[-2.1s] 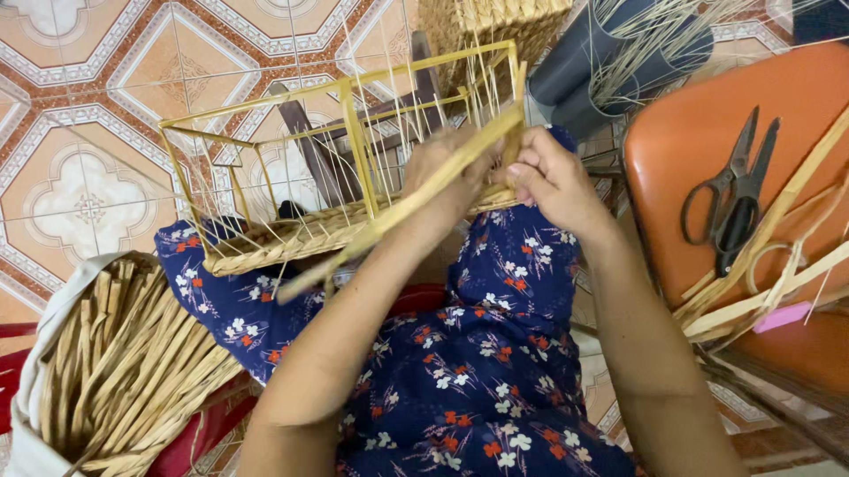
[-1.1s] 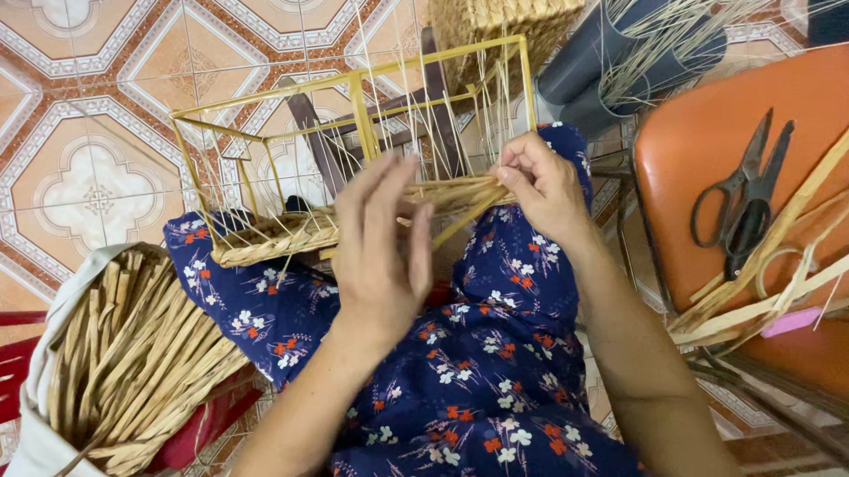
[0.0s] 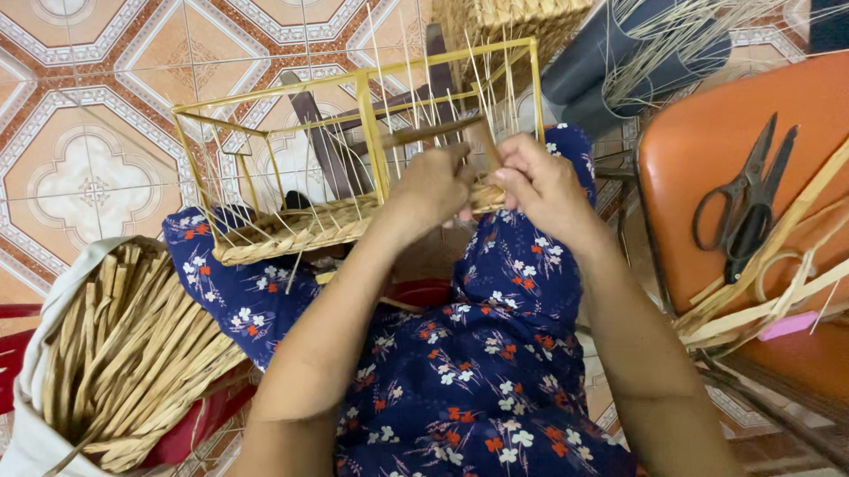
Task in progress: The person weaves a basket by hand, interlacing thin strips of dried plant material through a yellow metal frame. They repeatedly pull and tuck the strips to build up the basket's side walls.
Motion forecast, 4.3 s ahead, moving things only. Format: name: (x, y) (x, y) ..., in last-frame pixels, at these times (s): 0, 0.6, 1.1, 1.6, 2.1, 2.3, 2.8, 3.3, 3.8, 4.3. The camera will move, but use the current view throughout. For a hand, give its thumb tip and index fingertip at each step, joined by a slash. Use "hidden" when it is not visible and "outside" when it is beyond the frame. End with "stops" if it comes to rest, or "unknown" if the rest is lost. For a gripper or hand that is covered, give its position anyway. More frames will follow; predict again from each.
long dried plant strip: (431, 131) (455, 220) (415, 242) (375, 264) (381, 183) (381, 171) (373, 201) (372, 267) (417, 269) (357, 272)
short dried plant strip: hidden (344, 212) (351, 220) (361, 222) (314, 213) (322, 215) (341, 220) (356, 224) (416, 255) (453, 226)
left hand: (477, 172)/(472, 172) (439, 212)/(430, 198) (500, 250)/(482, 196) (464, 216)/(463, 200) (454, 198)/(434, 192) (457, 191)/(451, 199) (461, 182)/(461, 143) (452, 225)/(438, 207) (384, 298)/(373, 298) (469, 314)/(458, 250)
right hand: (500, 173)/(500, 163) (488, 181)/(485, 173) (492, 171)/(487, 159) (503, 158)/(494, 154) (468, 177)/(467, 167) (478, 177)/(483, 160) (471, 182)/(463, 175) (472, 181)/(469, 166) (465, 180)/(468, 174) (462, 180)/(466, 169)

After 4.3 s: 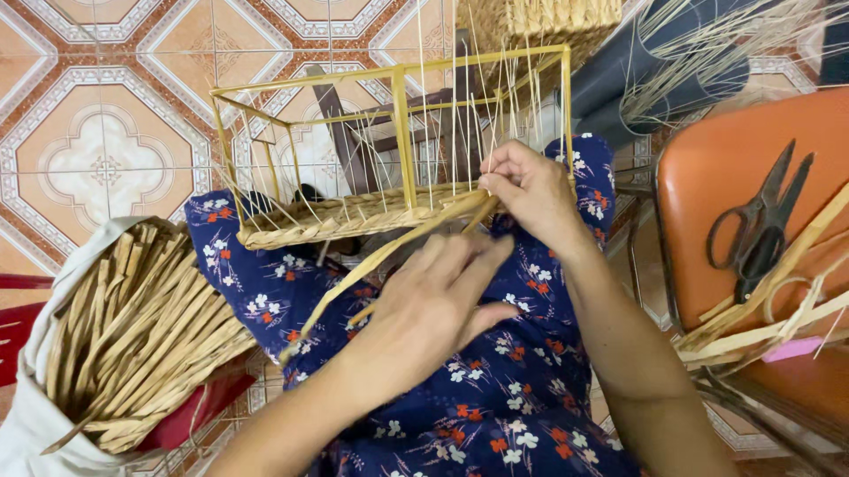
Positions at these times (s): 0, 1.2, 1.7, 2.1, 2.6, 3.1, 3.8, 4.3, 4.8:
long dried plant strip: (371, 262) (474, 110) (439, 235) (336, 239) (357, 206) (377, 200) (308, 249) (314, 252) (270, 255)
short dried plant strip: (471, 223) hidden (392, 206) (379, 204) (364, 202) (351, 200) (424, 224) (434, 187) (443, 151)
left hand: (492, 309)/(486, 245) (481, 176)/(478, 182) (413, 210)/(415, 189) (451, 202)/(445, 193) (455, 201)/(443, 184) (463, 176)/(461, 175) (411, 227)/(402, 219) (420, 271)/(401, 223) (411, 210)/(398, 201)
right hand: (483, 178)/(488, 167) (490, 177)/(484, 172) (482, 176)/(479, 171) (484, 182)/(479, 166) (469, 182)/(471, 172) (480, 182)/(478, 173) (463, 184)/(460, 179) (458, 180)/(454, 160) (440, 192)/(437, 184)

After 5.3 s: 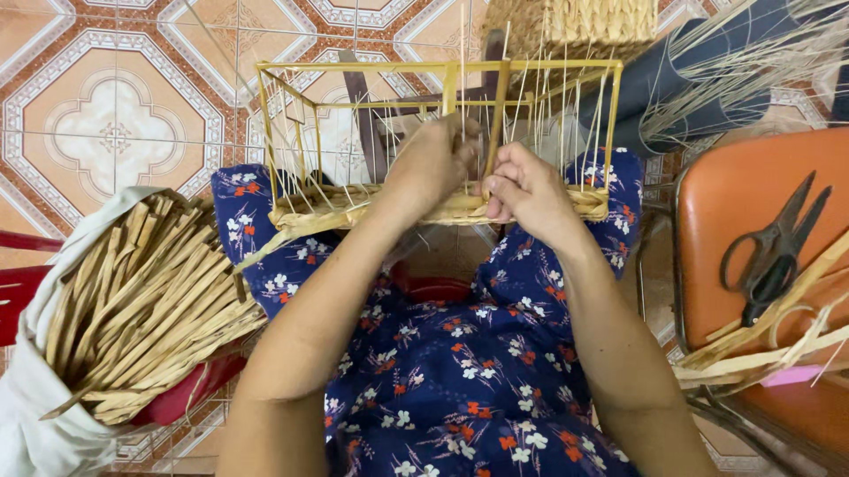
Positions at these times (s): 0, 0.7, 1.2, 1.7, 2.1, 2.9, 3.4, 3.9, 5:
yellow metal basket frame: (440, 143) (437, 142) (426, 142) (377, 143) (377, 143) (435, 139) stops
long dried plant strip: (332, 221) (334, 271) (372, 254) (307, 288) (307, 288) (348, 299) (348, 282) hidden (423, 218)
short dried plant strip: (497, 119) (433, 181) (373, 239) (357, 225) (357, 225) (419, 212) hidden hidden hidden
long dried plant strip with brown tip: hidden hidden hidden hidden hidden (270, 299) (273, 306) (277, 285) (384, 235)
left hand: (474, 153)/(479, 130) (432, 205)/(437, 164) (366, 255)/(366, 234) (165, 224)/(158, 220) (193, 225)/(177, 220) (486, 255)/(498, 235) (461, 204)/(460, 190) (475, 207)/(468, 195) (411, 206)/(406, 198)
right hand: (489, 181)/(490, 173) (476, 198)/(464, 179) (492, 161)/(495, 145) outside (584, 383)/(571, 368) (487, 187)/(489, 179) (495, 201)/(500, 196) (499, 221)/(503, 216) (453, 208)/(456, 198)

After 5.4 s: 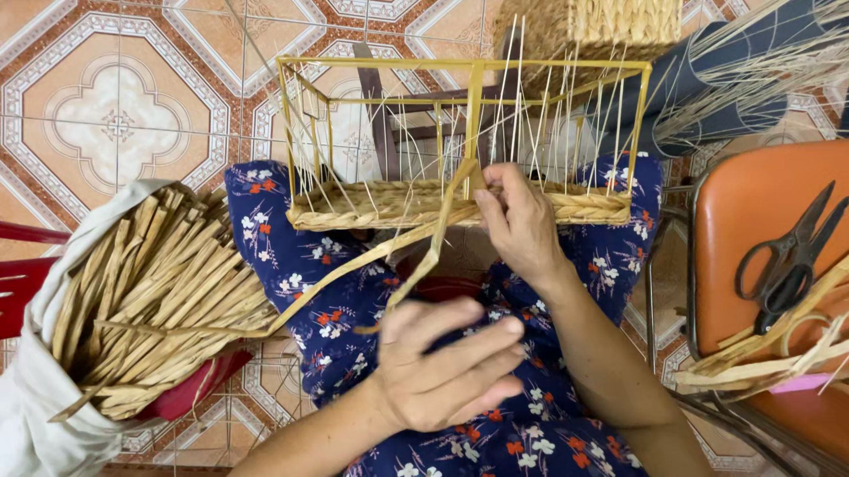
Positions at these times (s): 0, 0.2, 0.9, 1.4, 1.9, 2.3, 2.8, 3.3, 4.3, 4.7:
yellow metal basket frame: (464, 142) (465, 142) (467, 140) (464, 140) (468, 142) (469, 139) (468, 137) (470, 139) (486, 150) (487, 147)
long dried plant strip: (435, 245) (422, 205) (415, 150) (414, 158) (414, 157) (593, 135) (429, 184) (432, 221) (303, 266) (347, 246)
long dried plant strip with brown tip: (312, 291) (310, 295) (297, 322) (299, 325) (299, 325) (299, 325) (299, 325) (299, 325) (299, 325) (357, 313)
left hand: (518, 360)/(514, 335) (436, 235)/(449, 185) (442, 187)/(453, 152) (465, 175)/(444, 178) (453, 172)/(456, 153) (457, 186)/(450, 176) (402, 197)/(413, 199) (399, 251)/(387, 233) (259, 264)/(278, 264) (327, 333)/(340, 318)
right hand: (482, 189)/(488, 180) (480, 185)/(486, 172) (483, 174)/(490, 163) (477, 185)/(471, 183) (459, 163)/(447, 140) (560, 130)/(566, 116) (621, 189)/(636, 166) (530, 214)/(560, 178) (501, 231)/(514, 206) (507, 226)/(518, 201)

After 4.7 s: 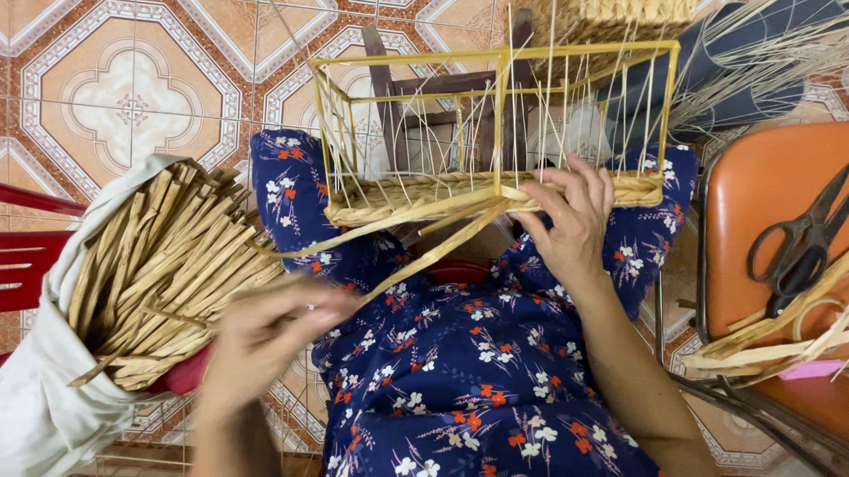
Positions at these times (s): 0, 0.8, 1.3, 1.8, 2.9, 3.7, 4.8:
long dried plant strip: (352, 236) (435, 200) (324, 238) (335, 317) hidden (310, 266) hidden
short dried plant strip: (454, 219) (450, 172) hidden hidden hidden hidden hidden
long dried plant strip with brown tip: (365, 298) (259, 234) (312, 191) (355, 300) (271, 230) (319, 311) (281, 257)
left hand: (333, 320)/(346, 306) (435, 216)/(424, 198) (461, 158)/(465, 160) (477, 260)/(475, 217) (414, 192)/(396, 177) (424, 228)/(395, 171) (400, 213)/(403, 197)
right hand: (512, 216)/(524, 190) (473, 192)/(479, 183) (490, 177)/(490, 163) (470, 189)/(459, 181) (444, 182)/(446, 175) (453, 186)/(442, 183) (429, 211)/(429, 185)

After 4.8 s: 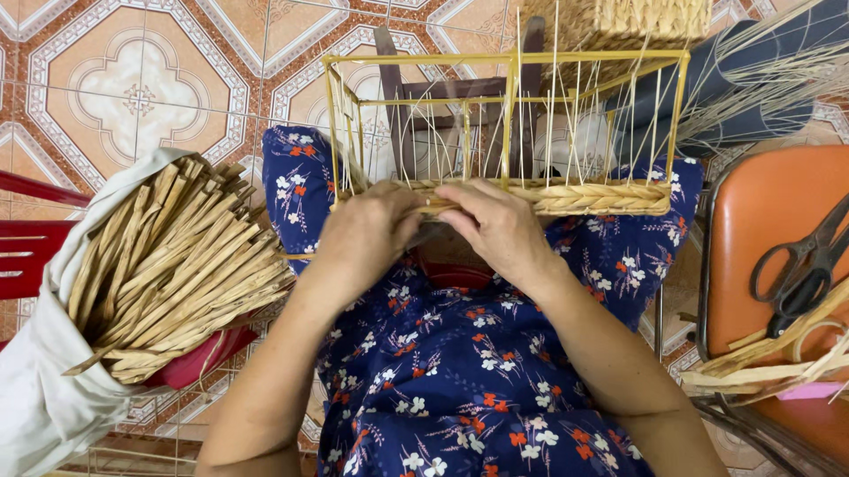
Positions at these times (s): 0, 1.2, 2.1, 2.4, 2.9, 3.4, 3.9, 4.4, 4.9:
long dried plant strip: hidden (429, 224) (358, 174) (336, 158) (397, 202) (378, 216) (334, 230) (283, 248) (333, 239)
long dried plant strip with brown tip: (302, 257) (263, 287) (297, 273) (307, 269) (350, 252) (389, 237) (339, 198) (288, 158) (221, 237)
left hand: (415, 218)/(419, 202) (412, 222)/(410, 192) (380, 196)/(376, 175) (413, 193)/(409, 193) (422, 157)/(429, 183) (363, 221)/(356, 215) (380, 228)/(398, 198) (397, 193)/(396, 190) (348, 183)/(355, 140)
right hand: (445, 218)/(446, 192) (450, 195)/(435, 191) (424, 202)/(422, 184) (431, 186)/(433, 178) (437, 180)/(433, 172) (423, 191)/(420, 185) (436, 178)/(434, 175) (413, 190)/(414, 181) (407, 196)/(400, 189)

